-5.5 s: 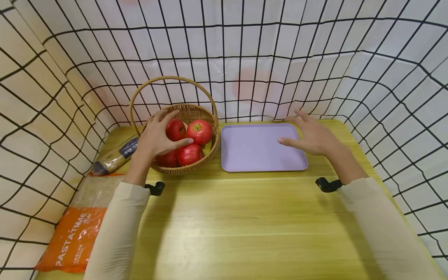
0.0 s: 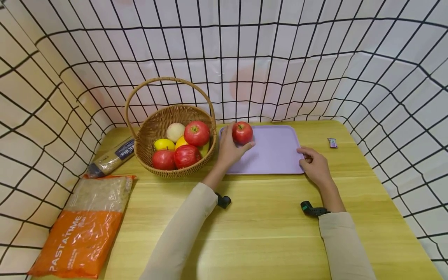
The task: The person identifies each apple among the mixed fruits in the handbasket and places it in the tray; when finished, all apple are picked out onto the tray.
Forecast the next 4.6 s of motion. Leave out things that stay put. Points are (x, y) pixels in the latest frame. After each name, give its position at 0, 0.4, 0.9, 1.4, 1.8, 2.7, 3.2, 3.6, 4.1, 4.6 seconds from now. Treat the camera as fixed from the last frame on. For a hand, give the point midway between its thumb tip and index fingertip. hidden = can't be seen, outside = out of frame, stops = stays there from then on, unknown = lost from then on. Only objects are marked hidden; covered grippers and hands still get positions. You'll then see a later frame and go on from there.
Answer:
red apple: (197, 134) (197, 134) (197, 134) (197, 134) (197, 134) (198, 133) (198, 133) (197, 132) (197, 130) (203, 127)
left hand: (248, 132) (250, 132) (233, 132) (213, 128) (208, 127) (204, 128) (204, 131) (203, 130) (205, 127) (212, 124)

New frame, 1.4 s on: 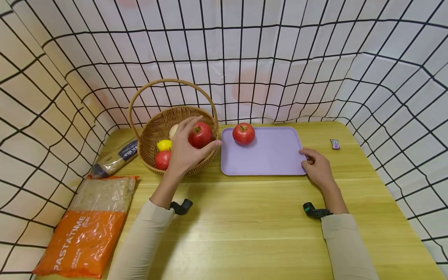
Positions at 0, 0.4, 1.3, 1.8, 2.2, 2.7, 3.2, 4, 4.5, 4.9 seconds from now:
red apple: (200, 135) (200, 135) (200, 134) (201, 134) (199, 133) (200, 131) (205, 128) (252, 130) (268, 132) (273, 134)
left hand: (215, 129) (210, 129) (206, 129) (206, 132) (205, 131) (207, 128) (214, 125) (257, 129) (272, 132) (276, 133)

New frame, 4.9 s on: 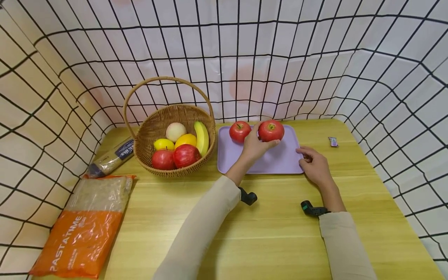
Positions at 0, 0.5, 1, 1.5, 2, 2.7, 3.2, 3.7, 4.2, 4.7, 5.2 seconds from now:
left hand: (274, 130) (273, 131) (275, 131) (279, 130) (252, 140) (208, 144) (195, 143) (195, 146) (193, 147) (192, 151) (194, 153)

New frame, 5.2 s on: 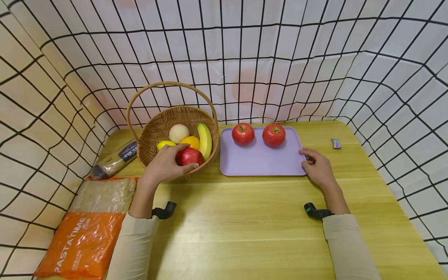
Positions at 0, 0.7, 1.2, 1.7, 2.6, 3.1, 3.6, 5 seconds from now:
red apple: (190, 158) (187, 147) (190, 149) (191, 146) (230, 142) (243, 145) (245, 150) (244, 155)
left hand: (197, 155) (196, 144) (199, 148) (201, 145) (238, 139) (249, 142) (250, 147) (247, 152)

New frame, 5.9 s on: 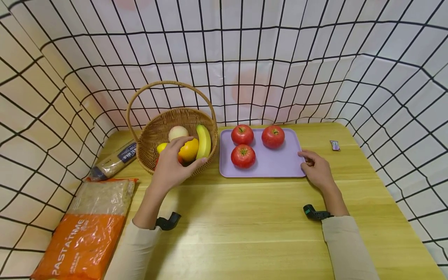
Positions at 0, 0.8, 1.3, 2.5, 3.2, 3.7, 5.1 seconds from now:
red apple: (171, 162) (171, 162) (175, 160) (176, 155) (178, 152) (188, 146) (266, 142)
left hand: (204, 149) (186, 150) (186, 152) (185, 156) (188, 149) (197, 144) (272, 140)

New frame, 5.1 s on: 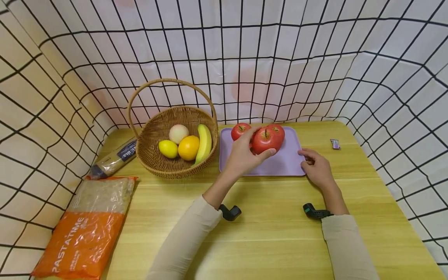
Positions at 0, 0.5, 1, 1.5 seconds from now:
red apple: (266, 141) (280, 149) (281, 154) (281, 155)
left hand: (272, 138) (283, 145) (282, 150) (282, 152)

